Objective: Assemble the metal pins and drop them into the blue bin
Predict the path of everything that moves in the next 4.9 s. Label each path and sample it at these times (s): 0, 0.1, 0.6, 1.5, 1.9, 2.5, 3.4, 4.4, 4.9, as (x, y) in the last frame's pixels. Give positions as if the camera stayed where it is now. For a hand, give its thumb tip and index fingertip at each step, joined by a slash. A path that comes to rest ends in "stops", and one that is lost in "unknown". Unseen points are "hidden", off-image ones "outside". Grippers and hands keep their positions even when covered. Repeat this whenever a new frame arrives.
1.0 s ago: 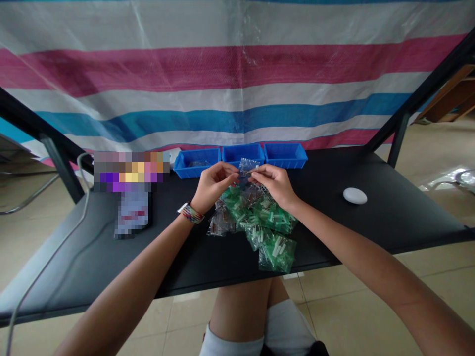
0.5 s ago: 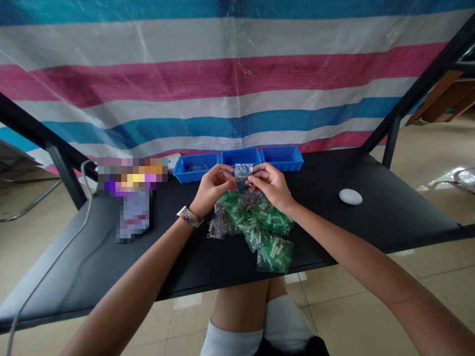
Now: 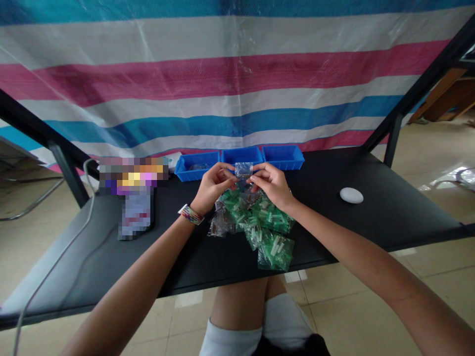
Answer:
small clear bag of metal pins: (243, 170) (244, 171) (242, 175) (245, 174) (233, 167) hidden hidden hidden hidden
small clear bag of metal pins: hidden hidden hidden hidden hidden (253, 195) (247, 181) (245, 176) (246, 181)
left hand: (240, 180)/(234, 171) (240, 180)/(234, 171) (236, 175)/(235, 175) (242, 182)/(238, 177) (227, 172)/(224, 168) (201, 162)/(198, 164) (243, 183)/(241, 181) (243, 178)/(240, 185) (243, 181)/(241, 174)
right hand: (249, 176)/(252, 171) (249, 176)/(252, 172) (250, 175)/(248, 173) (251, 175)/(254, 167) (253, 172)/(252, 170) (246, 198)/(245, 197) (249, 178)/(251, 171) (251, 175)/(254, 177) (251, 175)/(249, 175)

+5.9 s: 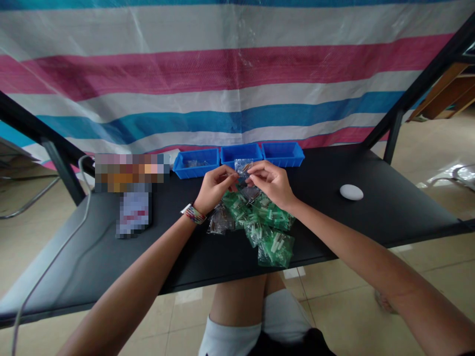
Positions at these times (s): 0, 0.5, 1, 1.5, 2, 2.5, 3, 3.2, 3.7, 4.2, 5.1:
small clear bag of metal pins: hidden hidden (252, 189) (247, 184) (247, 169) (244, 170) (245, 171) (243, 175) stops
left hand: (241, 175)/(237, 180) (204, 152)/(204, 158) (206, 158)/(208, 162) (228, 169)/(231, 170) (242, 175)/(239, 169) (238, 172)/(235, 166) (241, 174)/(239, 171) (241, 175)/(239, 173) (240, 174)/(236, 176) (241, 174)/(236, 176) (239, 171)/(236, 173)
right hand: (249, 176)/(251, 175) (250, 183)/(244, 184) (252, 190)/(244, 191) (250, 177)/(251, 179) (253, 170)/(254, 171) (248, 174)/(255, 172) (248, 175)/(253, 167) (248, 174)/(251, 172) (247, 174)/(249, 177) stops

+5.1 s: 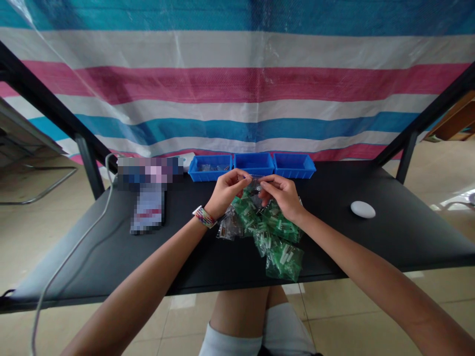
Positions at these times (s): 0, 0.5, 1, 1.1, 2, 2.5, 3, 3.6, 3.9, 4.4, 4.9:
small clear bag of metal pins: hidden hidden hidden hidden hidden (255, 192) (261, 185) (258, 184) stops
left hand: (253, 179)/(250, 180) (250, 179)/(252, 179) (257, 185)/(253, 183) (256, 184)/(251, 185) (225, 168)/(224, 167) (242, 186)/(246, 183) (250, 182)/(251, 181) (255, 187)/(251, 190) (257, 187)/(251, 189) (257, 187)/(249, 191) (256, 188)/(252, 183)
right hand: (260, 183)/(259, 183) (265, 180)/(261, 178) (261, 185)/(260, 184) (261, 186)/(258, 184) (265, 191)/(257, 192) (261, 198)/(254, 199) (269, 181)/(270, 181) (262, 185)/(263, 184) stops

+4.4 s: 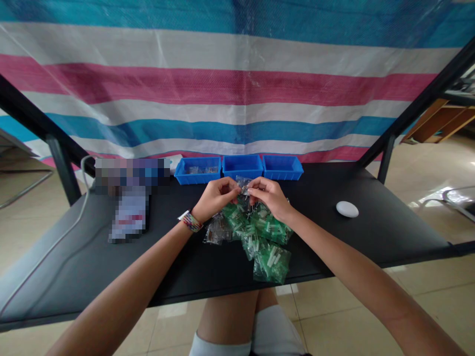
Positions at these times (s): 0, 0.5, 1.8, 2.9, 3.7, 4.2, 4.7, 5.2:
small clear bag of metal pins: hidden hidden hidden hidden (213, 206) (210, 204) (237, 195) (244, 192)
left hand: (245, 190)/(238, 194) (244, 191)/(241, 186) (243, 189)/(239, 178) (224, 179)/(224, 180) (220, 205)/(220, 202) (217, 199)/(214, 199) (239, 190)/(230, 191) (242, 192)/(238, 191)
right hand: (247, 190)/(249, 188) (248, 187)/(251, 185) (249, 187)/(253, 186) (247, 198)/(239, 195) (246, 202)/(240, 201) (246, 200)/(241, 200) (244, 195)/(240, 185) (247, 188)/(250, 188)

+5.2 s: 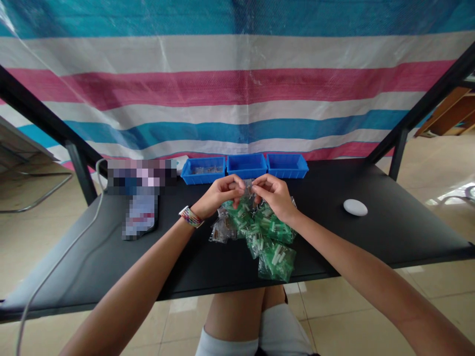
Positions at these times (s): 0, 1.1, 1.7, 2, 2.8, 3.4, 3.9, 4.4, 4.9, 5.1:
small clear bag of metal pins: (248, 191) (246, 188) (250, 183) (250, 183) (250, 187) (249, 181) (249, 181) (251, 180) (248, 178) (232, 164)
left hand: (246, 191)/(242, 189) (243, 187)/(245, 181) (243, 182)/(243, 178) (243, 182)/(241, 178) (244, 182)/(242, 183) (245, 184)/(241, 179) (247, 186)/(243, 186) (248, 188)/(244, 185) (242, 182)/(239, 182) (229, 171)/(225, 172)
right hand: (251, 187)/(254, 186) (250, 187)/(253, 186) (256, 183)/(257, 182) (257, 183)/(257, 182) (256, 183)/(255, 183) (254, 185)/(253, 186) (256, 183)/(262, 182) (257, 179)/(264, 182) (253, 183)/(261, 185) (252, 184)/(260, 186)

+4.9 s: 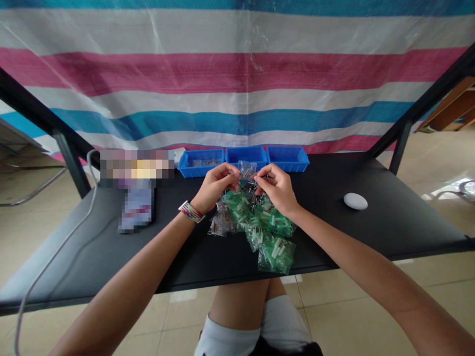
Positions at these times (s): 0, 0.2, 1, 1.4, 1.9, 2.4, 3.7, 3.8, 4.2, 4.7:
small clear bag of metal pins: (247, 171) (231, 157) (210, 162) hidden hidden hidden hidden hidden hidden hidden
small clear bag of metal pins: hidden (216, 196) (216, 196) (216, 196) (216, 195) (217, 194) (247, 178) stops
left hand: (242, 175)/(238, 175) (228, 163)/(224, 165) (197, 156)/(197, 157) (218, 184)/(216, 184) (214, 189)/(212, 189) (214, 189)/(213, 188) (245, 177)/(236, 176) (245, 177)/(238, 175) (249, 183)/(245, 181) (249, 182)/(246, 181)
right hand: (253, 176)/(260, 178) (252, 177)/(259, 180) (250, 180)/(258, 182) (250, 182)/(257, 184) (250, 183)/(257, 184) (251, 183)/(257, 185) (251, 178)/(253, 177) (251, 179)/(253, 178) (248, 182)/(251, 181) (246, 183)/(251, 187)

